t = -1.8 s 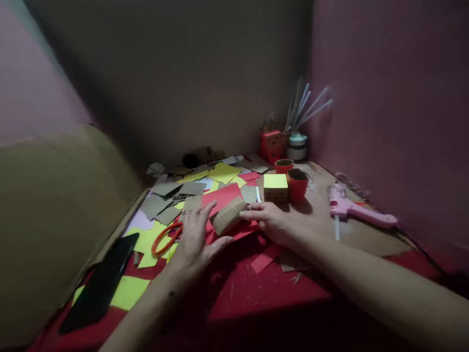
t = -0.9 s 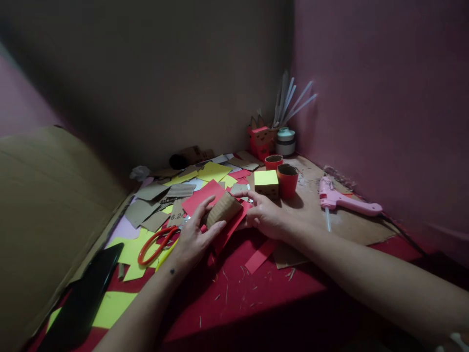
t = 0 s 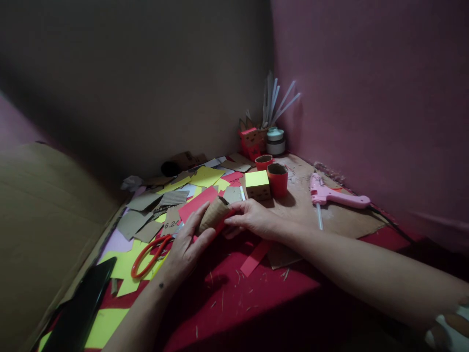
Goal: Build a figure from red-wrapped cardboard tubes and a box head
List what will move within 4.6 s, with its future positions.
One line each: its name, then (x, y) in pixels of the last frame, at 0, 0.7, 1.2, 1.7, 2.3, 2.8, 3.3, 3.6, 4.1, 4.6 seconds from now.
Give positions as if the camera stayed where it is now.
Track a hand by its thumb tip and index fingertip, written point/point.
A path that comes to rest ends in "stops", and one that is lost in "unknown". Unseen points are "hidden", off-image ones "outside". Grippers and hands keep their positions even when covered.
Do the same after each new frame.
brown cardboard tube: (213, 214) (217, 220) (216, 220) (213, 220) (215, 221) (215, 220) (219, 224) (222, 225) stops
large red paper sheet: (201, 206) (205, 208) (205, 202) (204, 197) (207, 202) (207, 201) (209, 206) (210, 207) (209, 208) (209, 210)
left hand: (215, 225)/(210, 203) (217, 236)/(217, 209) (215, 237)/(214, 208) (213, 237)/(211, 207) (213, 232)/(212, 209) (212, 232)/(212, 208) (217, 235)/(218, 212) (220, 234)/(220, 212) stops
right hand: (222, 224)/(218, 221) (225, 237)/(218, 223) (222, 237)/(219, 221) (220, 235)/(224, 204) (219, 239)/(217, 199) (218, 235)/(222, 206) (220, 240)/(217, 228) (222, 245)/(221, 239) (225, 223)/(229, 229) (223, 241)/(219, 235)

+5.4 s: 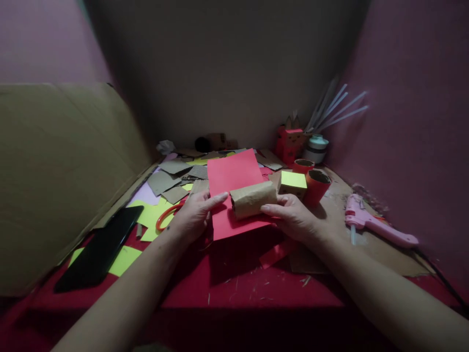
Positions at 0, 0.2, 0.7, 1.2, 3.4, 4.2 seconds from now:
brown cardboard tube: (254, 199) (252, 200) (253, 199) (259, 193) (287, 169) (285, 170)
large red paper sheet: (237, 182) (233, 183) (234, 180) (238, 176) (274, 135) (272, 135)
scissors with red and yellow handles: (171, 214) (171, 214) (171, 214) (192, 216) (246, 229) (246, 232)
left hand: (229, 193)/(235, 191) (234, 200)/(241, 187) (233, 199)/(241, 194) (197, 206)/(190, 203) (249, 263)/(254, 255) (259, 259)/(261, 271)
right hand: (259, 209)/(251, 202) (258, 211)/(250, 203) (259, 211)/(251, 200) (266, 205)/(259, 193) (287, 184)/(285, 175) (286, 186)/(283, 175)

